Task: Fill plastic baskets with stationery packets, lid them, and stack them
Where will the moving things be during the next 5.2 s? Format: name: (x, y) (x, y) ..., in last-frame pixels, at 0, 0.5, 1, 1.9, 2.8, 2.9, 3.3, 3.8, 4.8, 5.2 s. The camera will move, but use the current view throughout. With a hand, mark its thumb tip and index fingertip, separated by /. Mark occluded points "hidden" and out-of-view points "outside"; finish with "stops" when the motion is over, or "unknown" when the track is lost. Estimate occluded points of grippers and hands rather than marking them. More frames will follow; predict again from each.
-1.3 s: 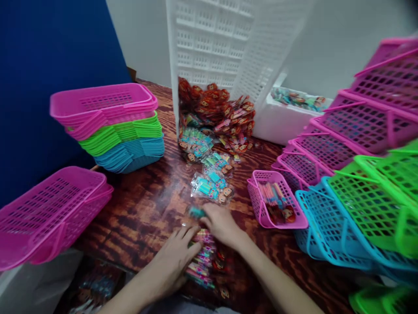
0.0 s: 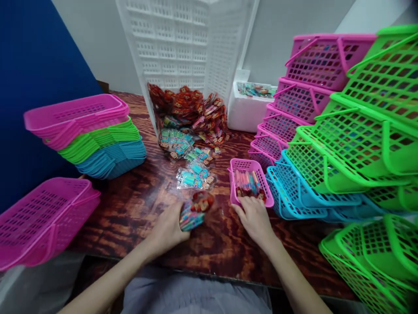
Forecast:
bundle of colourful stationery packets: (195, 212) (236, 186) (251, 179) (254, 185) (257, 191) (259, 191) (253, 195) (251, 197) (244, 186) (244, 185)
left hand: (185, 229)/(188, 207) (234, 192)/(235, 189) (253, 182)/(252, 178) (257, 190)/(255, 191) (250, 189)/(248, 190) (260, 186)/(261, 181) (263, 194)/(263, 178) (261, 195)/(260, 180) (248, 201)/(248, 192) unknown
right hand: (235, 203)/(237, 204) (253, 183)/(246, 175) (266, 175)/(264, 170) (252, 185)/(247, 174) (272, 187)/(264, 178) (277, 186)/(269, 177) (272, 189)/(266, 181) (285, 176)/(277, 177) (251, 195)/(250, 180) (247, 196)/(251, 177)

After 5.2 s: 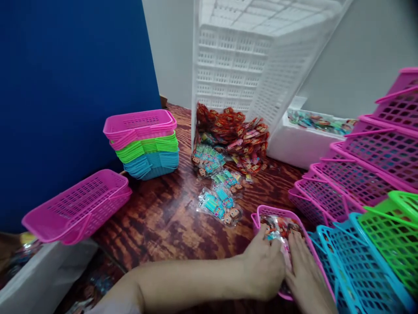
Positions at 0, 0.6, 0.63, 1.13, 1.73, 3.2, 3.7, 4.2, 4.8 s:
bundle of colourful stationery packets: (281, 240) (292, 251) stops
bundle of teal cartoon stationery packets: (219, 206) (217, 206) (216, 207) (206, 233) (210, 239) hidden hidden hidden (196, 264)
bunch of pink cartoon stationery packets: hidden hidden hidden hidden hidden (224, 130) (223, 125) (222, 122) (207, 213)
right hand: (283, 257)/(294, 233) (225, 203)/(229, 193) (224, 205)/(227, 195) (227, 220)/(231, 219) (227, 229)/(225, 227) (220, 132)/(219, 124) (227, 121)/(225, 119) (233, 123)/(232, 124) (227, 207)/(234, 198)

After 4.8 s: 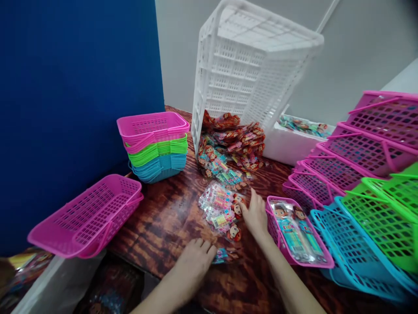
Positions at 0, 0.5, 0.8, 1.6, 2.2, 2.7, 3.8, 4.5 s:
bundle of teal cartoon stationery packets: (223, 256) (220, 254) (218, 258) (214, 274) (214, 280) (217, 284) (219, 276) (220, 280)
left hand: (205, 264)/(213, 259) (205, 257)/(209, 257) (204, 258)/(212, 255) (199, 268)/(206, 268) (193, 279)/(206, 272) (194, 283)/(208, 274) (197, 272)/(218, 238) (201, 268)/(220, 249)
right hand: (240, 201)/(244, 193) (232, 213)/(227, 206) (241, 213)/(238, 211) (229, 255)/(225, 254) (238, 264)/(225, 243) (234, 276)/(223, 261) (231, 275)/(224, 268) (229, 274)/(224, 271)

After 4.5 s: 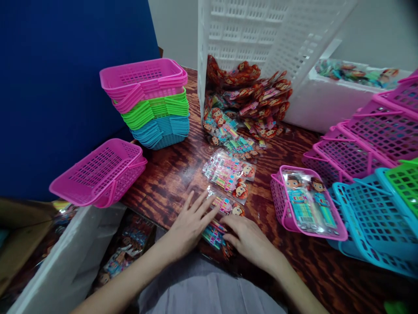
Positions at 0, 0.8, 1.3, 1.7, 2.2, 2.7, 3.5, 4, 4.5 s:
bundle of teal cartoon stationery packets: (216, 235) (222, 236) (221, 237) (219, 237) (231, 232) (265, 228) (312, 199) (310, 200) (314, 199)
left hand: (200, 225)/(218, 211) (203, 227)/(216, 224) (203, 228)/(212, 225) (204, 225)/(211, 224) (215, 228)/(231, 222) (250, 212)/(251, 185) (323, 187)/(315, 180) (302, 179)/(303, 174) (299, 182)/(308, 175)
right hand: (225, 232)/(221, 229) (231, 193)/(228, 186) (235, 196)/(231, 190) (230, 206)/(219, 199) (225, 249)/(226, 210) (263, 229)/(265, 198) (321, 183)/(321, 172) (329, 185)/(317, 174) (322, 188)/(318, 173)

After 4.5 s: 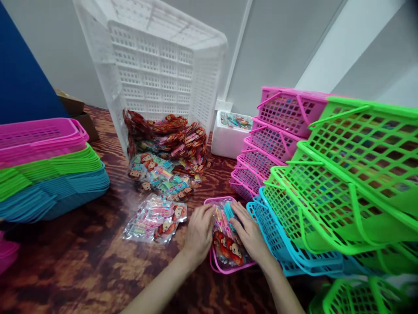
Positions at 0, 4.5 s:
right hand: (230, 219)/(229, 204) (31, 142)/(54, 152)

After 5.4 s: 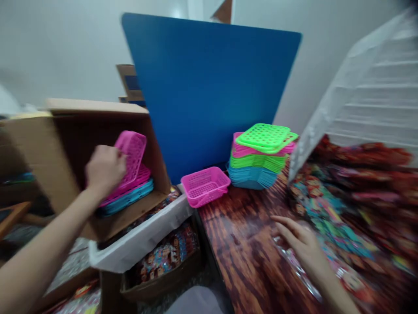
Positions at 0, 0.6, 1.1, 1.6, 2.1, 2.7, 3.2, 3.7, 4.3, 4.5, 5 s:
pink perforated lid: (129, 157) (328, 302) outside outside outside outside outside outside outside outside outside
pink perforated lid: (132, 162) (187, 195) (244, 228) (248, 230) stops
right hand: (274, 222)/(270, 219) (363, 313)/(353, 284) unknown

